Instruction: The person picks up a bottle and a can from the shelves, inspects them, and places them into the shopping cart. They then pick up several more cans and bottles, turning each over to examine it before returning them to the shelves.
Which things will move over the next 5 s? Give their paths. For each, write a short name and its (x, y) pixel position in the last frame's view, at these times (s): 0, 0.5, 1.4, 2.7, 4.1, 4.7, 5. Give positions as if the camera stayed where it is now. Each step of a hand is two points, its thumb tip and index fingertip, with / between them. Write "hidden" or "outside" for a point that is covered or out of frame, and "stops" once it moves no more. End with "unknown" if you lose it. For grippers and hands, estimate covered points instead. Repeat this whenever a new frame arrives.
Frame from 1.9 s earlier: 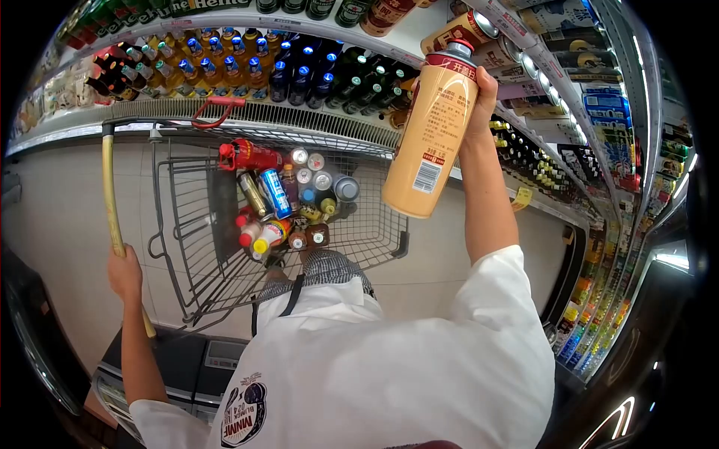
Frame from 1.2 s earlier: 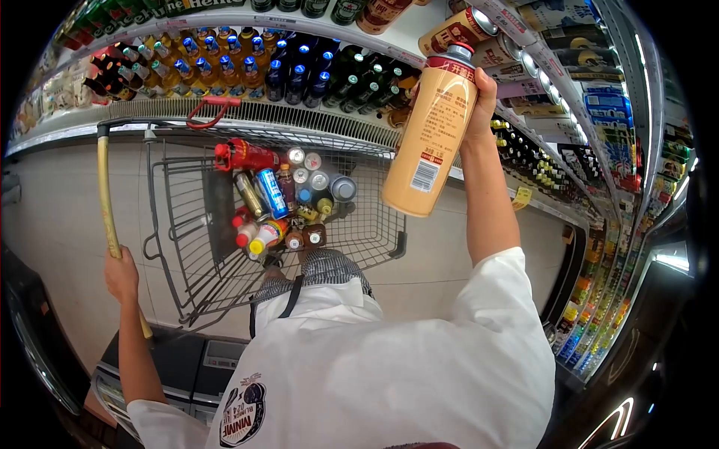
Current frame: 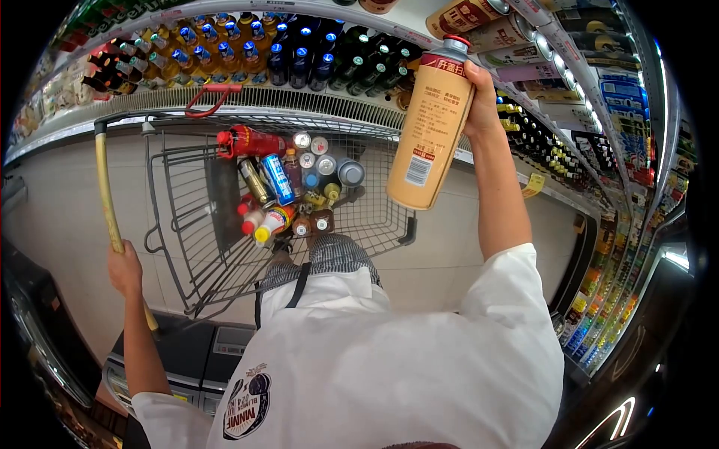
large tan beer can with red cap: (430, 127) (434, 128) (408, 117) (412, 120) (442, 4) outside outside
right hand: (467, 63)/(433, 69) (465, 77)/(430, 71) (397, 118)/(412, 70) (418, 98)/(421, 68) outside outside outside

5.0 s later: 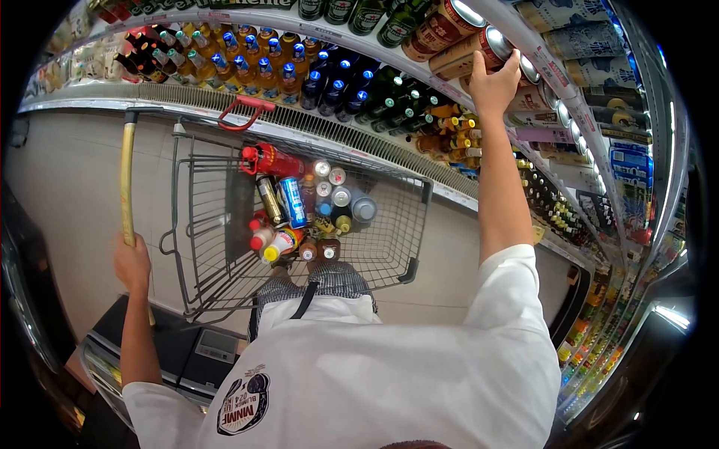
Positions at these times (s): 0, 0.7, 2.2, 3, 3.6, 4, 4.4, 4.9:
left hand: (134, 233)/(130, 241) (136, 235)/(131, 242) (143, 234)/(146, 231) (144, 234)/(145, 232) (142, 236)/(149, 228) (139, 240)/(150, 228) (138, 237)/(141, 227) (140, 235)/(142, 226)
right hand: (477, 52)/(519, 51) (368, 267)/(383, 251) (357, 341)/(370, 335) (345, 343)/(353, 336) (344, 345)/(347, 341) (345, 346)/(348, 341) (344, 347)/(351, 340) (343, 342)/(357, 333)

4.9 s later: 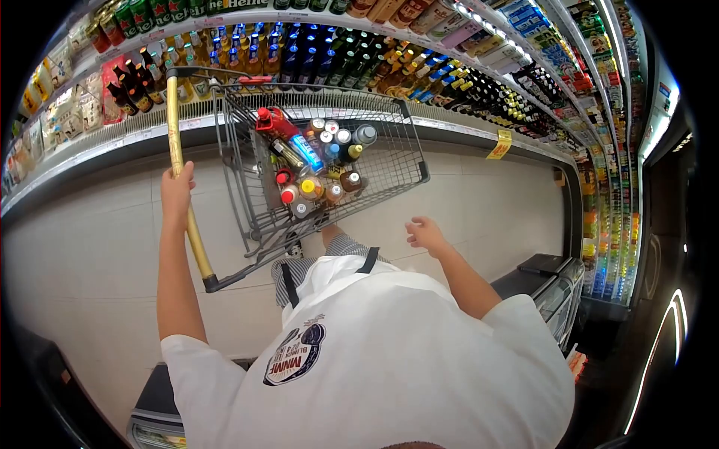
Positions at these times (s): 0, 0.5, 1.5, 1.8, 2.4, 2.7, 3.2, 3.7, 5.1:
left hand: (191, 162)/(186, 168) (192, 165)/(190, 175) (186, 171)/(182, 185) (187, 169)/(185, 184) (184, 174)/(180, 188) stops
right hand: (407, 225)/(412, 221) (389, 198)/(397, 188) (361, 167)/(367, 167) (355, 151)/(362, 152) (353, 150)/(357, 150) (355, 156)/(362, 157) (355, 156)/(362, 157) (358, 157)/(364, 160) (345, 148)/(352, 145)

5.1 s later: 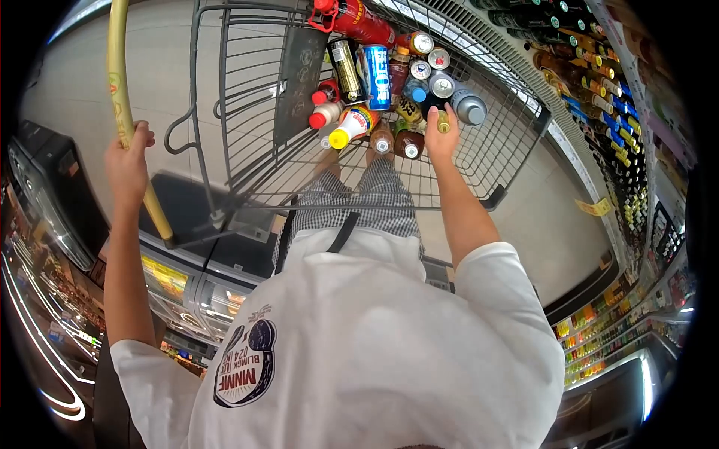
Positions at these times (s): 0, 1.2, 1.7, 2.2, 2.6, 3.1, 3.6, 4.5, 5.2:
brown beer bottle with gold label and foil: (436, 111) (469, 209) (448, 280) (442, 343) (439, 375) (451, 390) (451, 384) (458, 373) (496, 378)
left hand: (143, 124)/(146, 127) (144, 119)/(146, 129) (142, 130)/(141, 117) (285, 290)/(267, 234) (436, 366)/(442, 345) (457, 385)/(443, 376) (454, 379)/(432, 371) (461, 371)/(440, 370) (508, 356)/(491, 361)
right hand: (432, 108)/(446, 105) (506, 226)/(495, 210) (501, 317)/(488, 290) (477, 363)/(468, 355) (463, 393)/(459, 387) (468, 404)/(467, 395) (473, 398)/(469, 388) (481, 379)/(478, 372) (504, 397)/(505, 390)

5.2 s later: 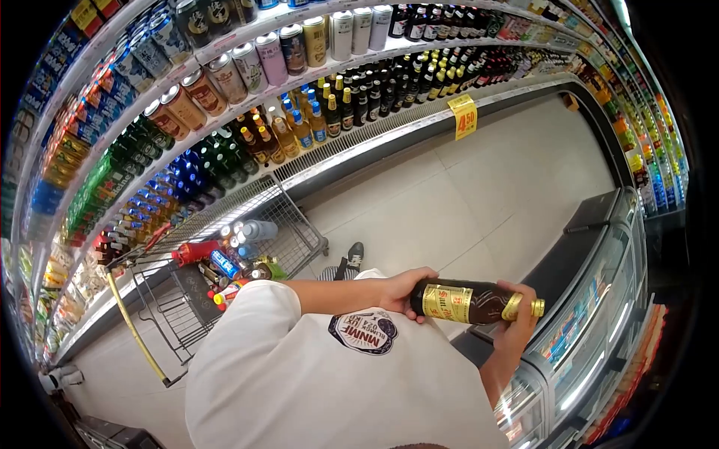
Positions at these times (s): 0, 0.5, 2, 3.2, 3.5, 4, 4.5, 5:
brown beer bottle with gold label and foil: (471, 302) (456, 229) (530, 176) (490, 181) (500, 178) (547, 187) (558, 173) (563, 119)
left hand: (438, 275)/(443, 302) (421, 215)/(439, 236) (494, 170)/(508, 185) (448, 173)/(464, 188) (459, 171)/(475, 184) (514, 175)/(524, 189) (533, 160)/(541, 175) (543, 112)/(550, 123)
right hand: (527, 295)/(514, 290) (496, 199)/(485, 202) (558, 155)/(551, 157) (525, 158)/(511, 157) (533, 154)/(519, 155) (576, 170)/(566, 171) (583, 162)/(574, 164) (585, 111)/(577, 113)

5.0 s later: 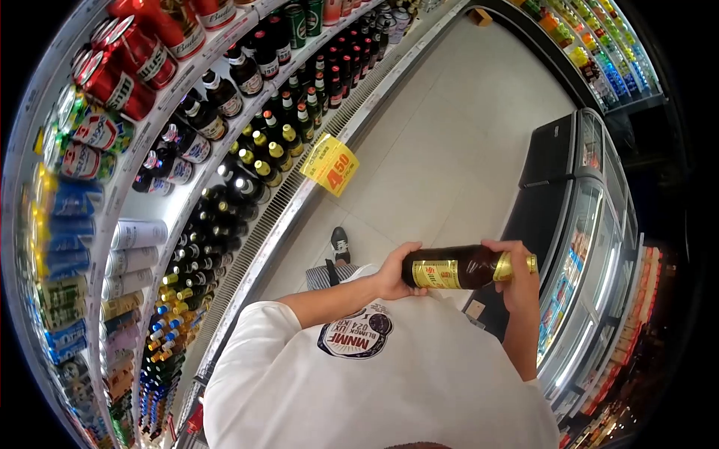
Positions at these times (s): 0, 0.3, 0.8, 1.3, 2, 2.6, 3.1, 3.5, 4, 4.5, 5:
brown beer bottle with gold label and foil: (461, 267) (471, 215) (509, 144) (529, 99) (494, 21) (449, 3) (419, 8) (415, 11) (414, 13) (414, 13) hidden
left hand: (419, 242)/(436, 257) (426, 193)/(444, 211) (474, 125)/(487, 140) (501, 80)/(513, 92) (433, 12)/(437, 18) (449, 38)/(450, 43) (514, 91)/(513, 99) (510, 73)/(510, 83) (500, 77)/(497, 88) (498, 126)/(495, 134) (522, 178)/(521, 178)
right hand: (517, 242)/(495, 250) (516, 175)/(499, 185) (550, 115)/(533, 121) (554, 80)/(544, 86) (511, 12)/(506, 16) outside (420, 3)/(417, 4) (415, 6)/(412, 7) (445, 29)/(445, 32) (494, 74)/(493, 75) (455, 62)/(455, 64)

